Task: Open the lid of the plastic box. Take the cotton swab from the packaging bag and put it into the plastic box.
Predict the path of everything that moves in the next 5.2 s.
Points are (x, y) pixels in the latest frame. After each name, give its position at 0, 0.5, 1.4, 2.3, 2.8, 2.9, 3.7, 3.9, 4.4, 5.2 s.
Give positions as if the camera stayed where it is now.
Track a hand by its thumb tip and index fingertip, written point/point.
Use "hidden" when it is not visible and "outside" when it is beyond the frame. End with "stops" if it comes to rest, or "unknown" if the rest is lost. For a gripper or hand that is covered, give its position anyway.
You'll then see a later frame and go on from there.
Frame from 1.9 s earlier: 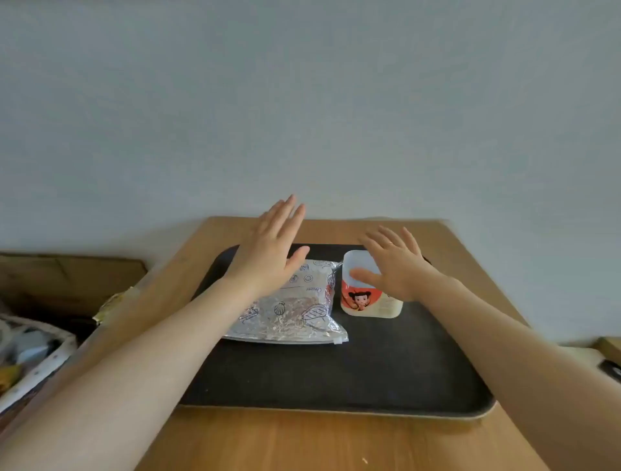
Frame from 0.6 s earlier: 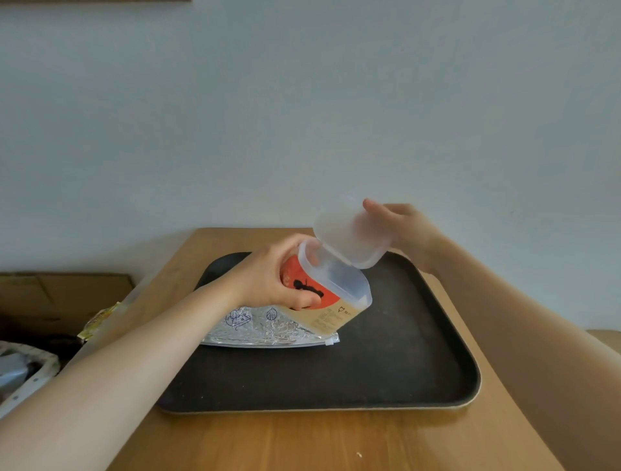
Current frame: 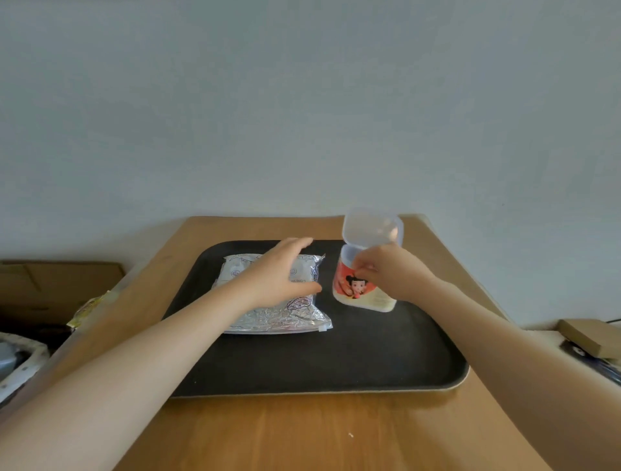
printed zip bag of cotton swabs: (275, 303) (252, 292) (265, 268) (280, 265) (278, 266) (276, 269) (277, 271) (272, 263) (253, 274) (253, 274)
left hand: (323, 286)/(312, 234) (301, 313)/(300, 298) (265, 262)/(260, 267) (268, 255)/(269, 258) (281, 291)/(275, 218) (274, 286)/(271, 218) (280, 300)/(281, 232) (256, 280)/(265, 220) (297, 310)/(291, 235) (324, 285)/(317, 292)
right hand: (357, 266)/(357, 274) (316, 310)/(323, 298) (328, 252)/(330, 256) (353, 253)/(350, 256) (310, 315)/(299, 304) (309, 306)/(296, 301) (290, 295)/(289, 282) (285, 279)/(281, 269) (317, 278)/(328, 279) (311, 279)/(315, 268)

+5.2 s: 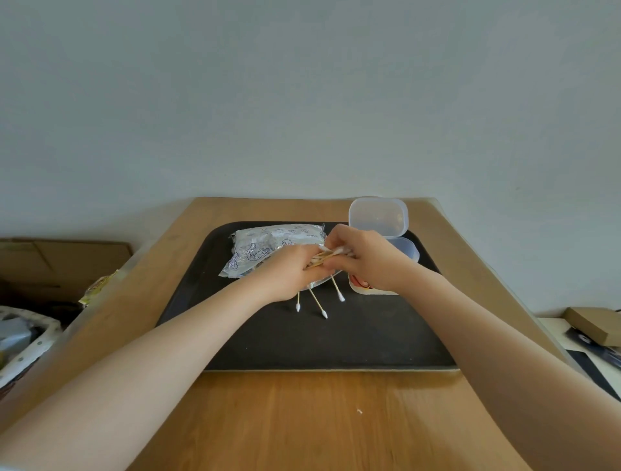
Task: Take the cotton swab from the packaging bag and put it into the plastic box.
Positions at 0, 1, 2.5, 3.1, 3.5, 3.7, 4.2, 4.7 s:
bunch of cotton swabs: (326, 257) (314, 268) (307, 220) (329, 248) (333, 242) (330, 248) (328, 248) (331, 241)
left hand: (335, 265)/(327, 272) (331, 281)/(321, 294) (321, 221)/(323, 246) (352, 281)/(344, 274) (314, 202)/(330, 231) (300, 209)/(322, 245) (308, 192)/(314, 201) (309, 212)/(330, 229)
right hand: (321, 259)/(325, 248) (328, 262)/(317, 265) (351, 208)/(309, 210) (311, 232)/(320, 244) (338, 219)/(348, 234) (331, 227)/(332, 244) (326, 229)/(328, 244) (336, 219)/(340, 237)

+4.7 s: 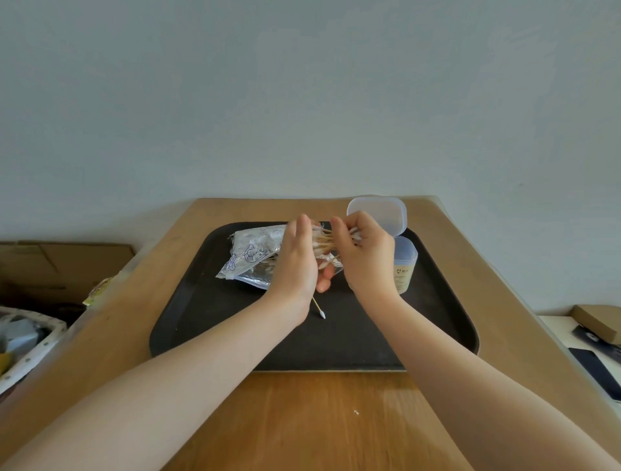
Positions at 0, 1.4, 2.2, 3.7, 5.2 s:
plastic box with hinged lid and red label: (398, 258) (387, 252) (382, 253) stops
printed zip bag of cotton swabs: (260, 253) (260, 253) (283, 254) (271, 249) (271, 249)
bunch of cotton swabs: (326, 242) (404, 252) (401, 261) stops
bunch of cotton swabs: hidden hidden hidden (325, 261) (336, 283)
left hand: (304, 212)/(325, 229) (378, 269)/(365, 263) (244, 267)/(256, 264) (295, 259)/(304, 235) (357, 293)/(342, 305)
right hand: (331, 220)/(336, 237) (388, 253)/(396, 261) (297, 286)/(295, 281) (314, 273)/(310, 268) (325, 240)/(350, 267)

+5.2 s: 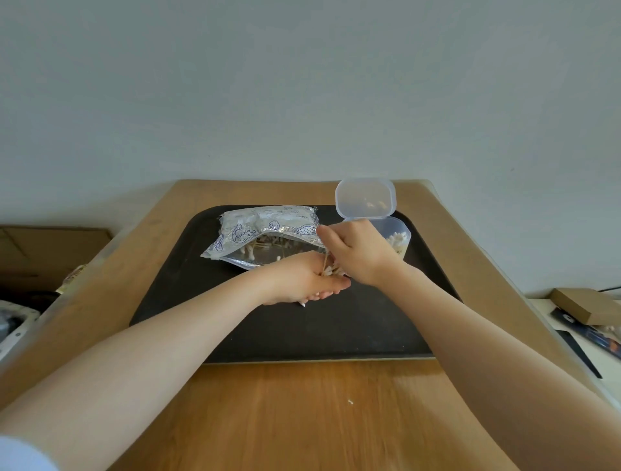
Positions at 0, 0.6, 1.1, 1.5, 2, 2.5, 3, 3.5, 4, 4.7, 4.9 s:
plastic box with hinged lid and red label: (386, 236) (386, 236) (386, 236) (386, 236) (386, 236) (386, 236) (379, 240) (373, 238) stops
bunch of cotton swabs: (330, 269) (313, 210) (324, 241) (329, 246) (319, 239) (332, 232) (401, 207) (384, 238) stops
left hand: (352, 279)/(335, 292) (328, 207)/(344, 228) (338, 249)/(323, 273) (336, 270)/(335, 265) (295, 199)/(317, 233) (312, 229)/(317, 229) (363, 248)/(358, 243) (361, 246)/(353, 245) (361, 245)/(354, 243) (289, 243)/(296, 245) (232, 247)/(255, 238)
right hand: (318, 224)/(345, 252) (346, 219)/(294, 231) (325, 194)/(303, 204) (311, 238)/(319, 247) (314, 218)/(322, 232) (331, 226)/(328, 225) (398, 200)/(398, 201) (370, 231)/(383, 247) (368, 246)/(385, 246) (353, 240)/(353, 239) (308, 258)/(305, 261)

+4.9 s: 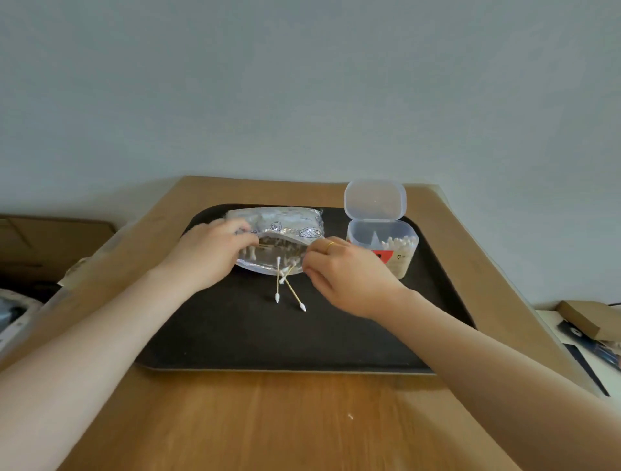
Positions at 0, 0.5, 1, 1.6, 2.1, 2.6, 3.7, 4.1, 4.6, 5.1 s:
printed zip bag of cotton swabs: (275, 238) (272, 240) (270, 238) (268, 239) (258, 240) stops
bunch of cotton swabs: hidden hidden hidden (294, 269) (316, 258) (337, 264) (310, 238) (307, 227) (277, 216) (297, 221)
left hand: (231, 249)/(255, 241) (252, 251)/(266, 206) (256, 255)/(266, 200) (265, 278)/(265, 220) (318, 272)/(320, 239) (308, 274)/(304, 233) (311, 225)/(311, 237) (313, 221)/(328, 226) (278, 210)/(295, 212) (303, 213)/(323, 225)
right hand: (308, 264)/(305, 267) (282, 260)/(276, 235) (270, 252)/(271, 248) (326, 268)/(312, 257) (324, 258)/(333, 267) (361, 255)/(357, 266) (322, 235)/(310, 239) (319, 242)/(319, 221) (339, 244)/(335, 234) (322, 226)/(319, 225)

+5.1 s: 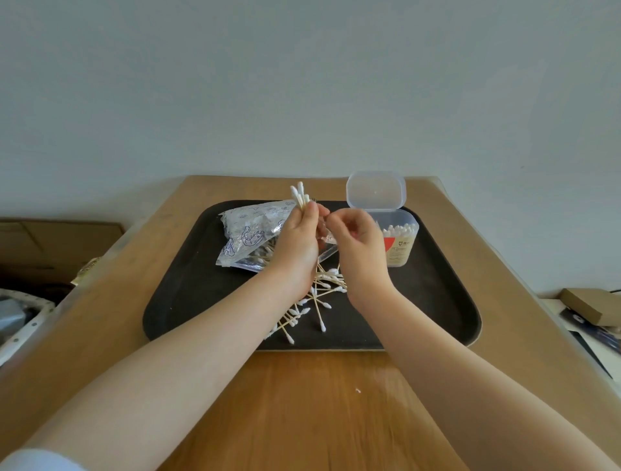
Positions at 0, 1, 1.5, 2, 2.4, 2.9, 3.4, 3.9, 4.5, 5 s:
bunch of cotton swabs: (307, 208) (362, 233) (411, 197) (389, 225) stops
bunch of cotton swabs: (312, 296) (312, 296) (312, 296) (312, 296) (312, 296) (289, 291) (294, 274) (307, 236) (304, 228) (334, 223)
left hand: (311, 202)/(330, 213) (369, 218)/(354, 203) (383, 233)/(375, 229) (380, 237)/(377, 233) (360, 231)/(361, 208) (300, 323)/(264, 276) (275, 284)/(271, 262) (283, 256)/(286, 233) (295, 219)/(305, 230) (317, 223)/(324, 232)
right hand: (330, 214)/(327, 212) (362, 229)/(357, 229) (419, 185)/(411, 187) (379, 213)/(380, 228) (376, 223)/(379, 225) (284, 319)/(301, 260) (307, 280)/(300, 276) (331, 242)/(322, 230) (312, 232)/(302, 242) (322, 226)/(320, 204)

